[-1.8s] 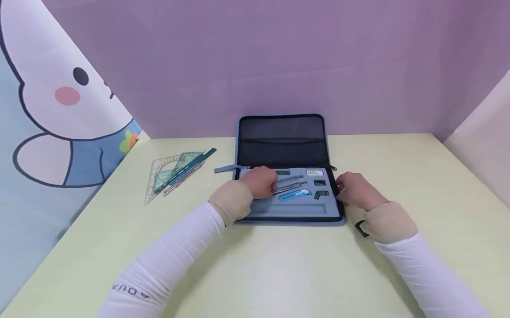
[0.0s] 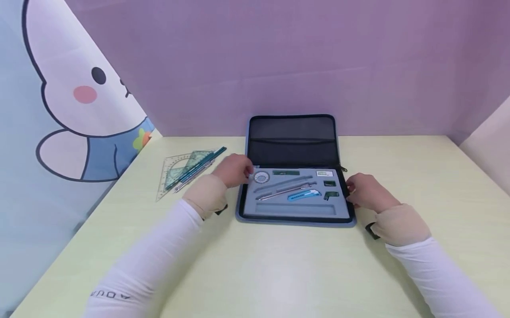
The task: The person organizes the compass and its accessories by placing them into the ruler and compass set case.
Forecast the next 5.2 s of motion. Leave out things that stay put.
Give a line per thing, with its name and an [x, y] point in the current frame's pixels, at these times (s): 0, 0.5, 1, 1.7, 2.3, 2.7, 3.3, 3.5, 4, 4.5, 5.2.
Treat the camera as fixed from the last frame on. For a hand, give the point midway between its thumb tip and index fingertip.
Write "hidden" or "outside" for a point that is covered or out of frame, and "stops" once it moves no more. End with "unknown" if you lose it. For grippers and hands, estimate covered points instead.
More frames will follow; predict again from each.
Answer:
large silver compass: [194, 177] [194, 177] [194, 177] [197, 170] [199, 171] [200, 172] [204, 177] [210, 175] [232, 179] [261, 181] [284, 185]
left hand: [248, 178] [206, 171] [191, 174] [191, 174] [190, 175] [194, 178] [200, 181] [206, 180] [230, 180] [256, 183] [276, 187]

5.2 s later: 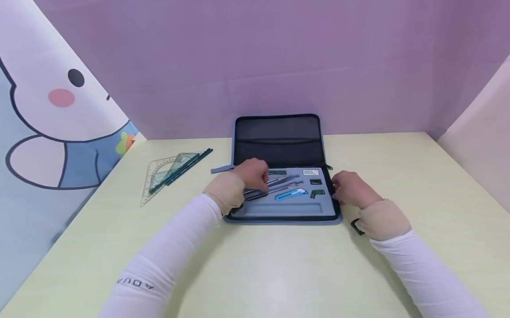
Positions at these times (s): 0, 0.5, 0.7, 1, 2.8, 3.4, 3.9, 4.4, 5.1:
left hand: [263, 187] [269, 186] [271, 185] [270, 184] [269, 184] [270, 183] [231, 169] [183, 163] [171, 170]

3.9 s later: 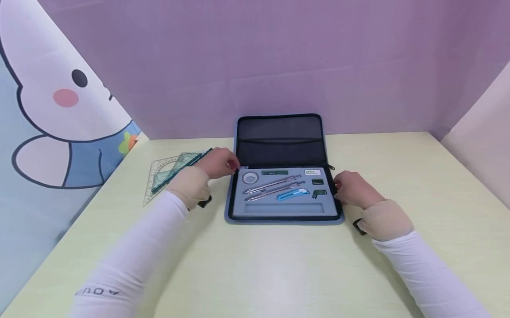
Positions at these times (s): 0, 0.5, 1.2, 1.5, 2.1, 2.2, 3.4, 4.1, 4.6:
green pencil: [177, 172] [177, 172] [177, 172] [181, 171] [193, 168] [201, 167] [266, 190] [285, 209] [285, 210]
left hand: [233, 169] [185, 163] [174, 169] [173, 171] [187, 167] [193, 167] [256, 191] [276, 207] [278, 209]

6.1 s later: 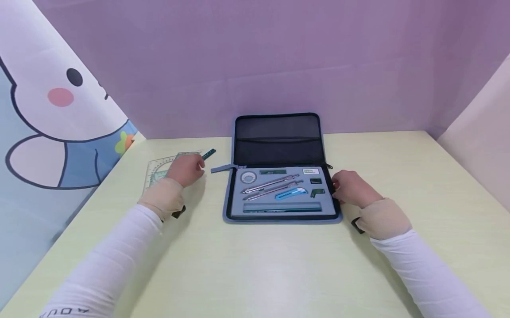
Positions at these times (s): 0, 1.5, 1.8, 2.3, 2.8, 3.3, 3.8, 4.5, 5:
green pencil: [199, 161] [202, 167] [205, 169] [221, 172] [245, 178] [267, 197] [282, 205] stops
left hand: [200, 168] [189, 172] [194, 173] [207, 177] [225, 184] [246, 198] [258, 207] [264, 207] [264, 207]

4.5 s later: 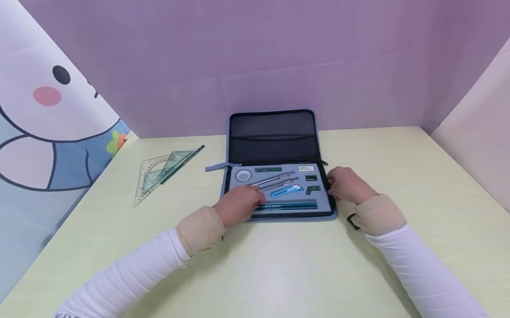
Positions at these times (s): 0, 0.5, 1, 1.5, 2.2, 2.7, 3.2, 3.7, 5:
green pencil: [182, 164] [182, 164] [182, 164] [182, 164] [182, 164] [182, 163] [184, 164] [186, 165] [243, 173]
left hand: [259, 205] [260, 205] [245, 196] [217, 181] [176, 171] [167, 173] [169, 173] [171, 174] [218, 182]

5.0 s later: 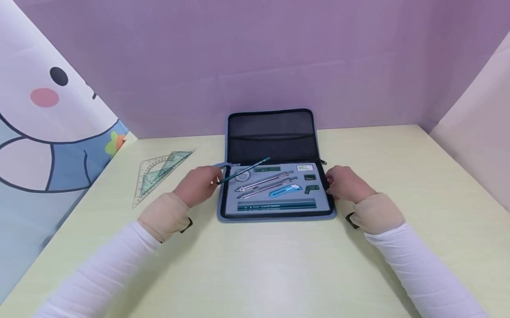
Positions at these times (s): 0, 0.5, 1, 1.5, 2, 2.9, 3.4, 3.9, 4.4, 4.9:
green pencil: [240, 173] [263, 191] [270, 200] [273, 201] [277, 201] stops
left hand: [217, 182] [238, 196] [244, 202] [246, 205] stops

